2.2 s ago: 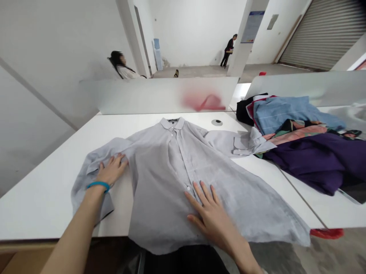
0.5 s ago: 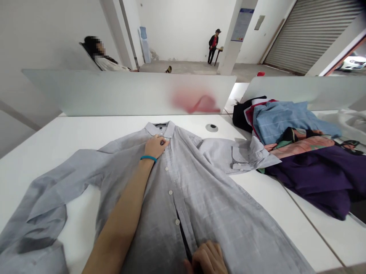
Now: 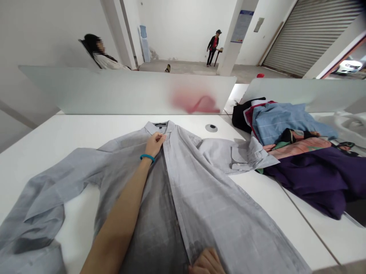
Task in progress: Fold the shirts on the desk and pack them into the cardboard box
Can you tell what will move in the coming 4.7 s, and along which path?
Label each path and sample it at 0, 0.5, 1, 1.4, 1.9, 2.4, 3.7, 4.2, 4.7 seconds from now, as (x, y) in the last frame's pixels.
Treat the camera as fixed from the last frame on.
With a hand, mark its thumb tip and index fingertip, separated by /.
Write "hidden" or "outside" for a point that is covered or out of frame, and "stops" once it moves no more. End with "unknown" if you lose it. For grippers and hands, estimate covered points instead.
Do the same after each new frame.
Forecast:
light gray button-up shirt: (174, 199) (172, 198) (174, 198) (170, 198) (162, 199) (164, 203) (158, 192) stops
left hand: (166, 136)/(164, 140) (163, 138)/(162, 138) (164, 138)/(162, 137) (164, 139)/(161, 135) (161, 140)/(157, 132) (103, 174)/(91, 163) (16, 239)/outside unknown

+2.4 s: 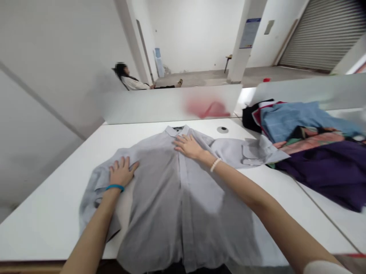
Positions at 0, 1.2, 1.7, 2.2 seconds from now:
light gray button-up shirt: (184, 190) (178, 183) (178, 184) (177, 186)
left hand: (138, 166)/(129, 158) (96, 199)/(83, 193) unknown
right hand: (176, 149)/(174, 143) (170, 138)/(170, 133) stops

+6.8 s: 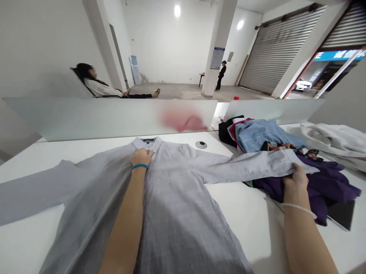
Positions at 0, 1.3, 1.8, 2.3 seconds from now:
left hand: (152, 151)/(147, 154) (166, 151)/(161, 148) (170, 156)/(162, 150) (150, 152)/(150, 154)

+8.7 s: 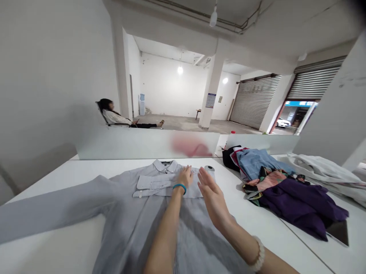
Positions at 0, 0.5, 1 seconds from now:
light gray button-up shirt: (163, 221) (168, 229) (167, 229)
left hand: (194, 174)/(193, 168) outside outside
right hand: (200, 187)/(200, 171) (138, 233)/(135, 214) (139, 233)/(134, 216)

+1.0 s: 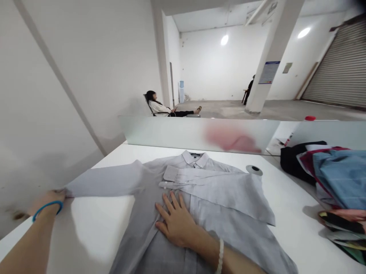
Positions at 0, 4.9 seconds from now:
right hand: (156, 224)/(156, 204) (264, 210)/(271, 212)

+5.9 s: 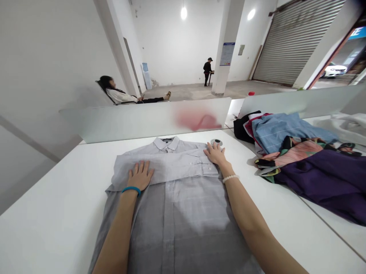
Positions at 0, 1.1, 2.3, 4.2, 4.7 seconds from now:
light gray button-up shirt: (170, 204) (170, 204) (178, 215) (182, 208) (181, 211)
left hand: (152, 170)/(148, 161) (128, 189)/(124, 178) outside outside unknown
right hand: (205, 149)/(208, 144) (194, 157)/(196, 150) outside outside outside

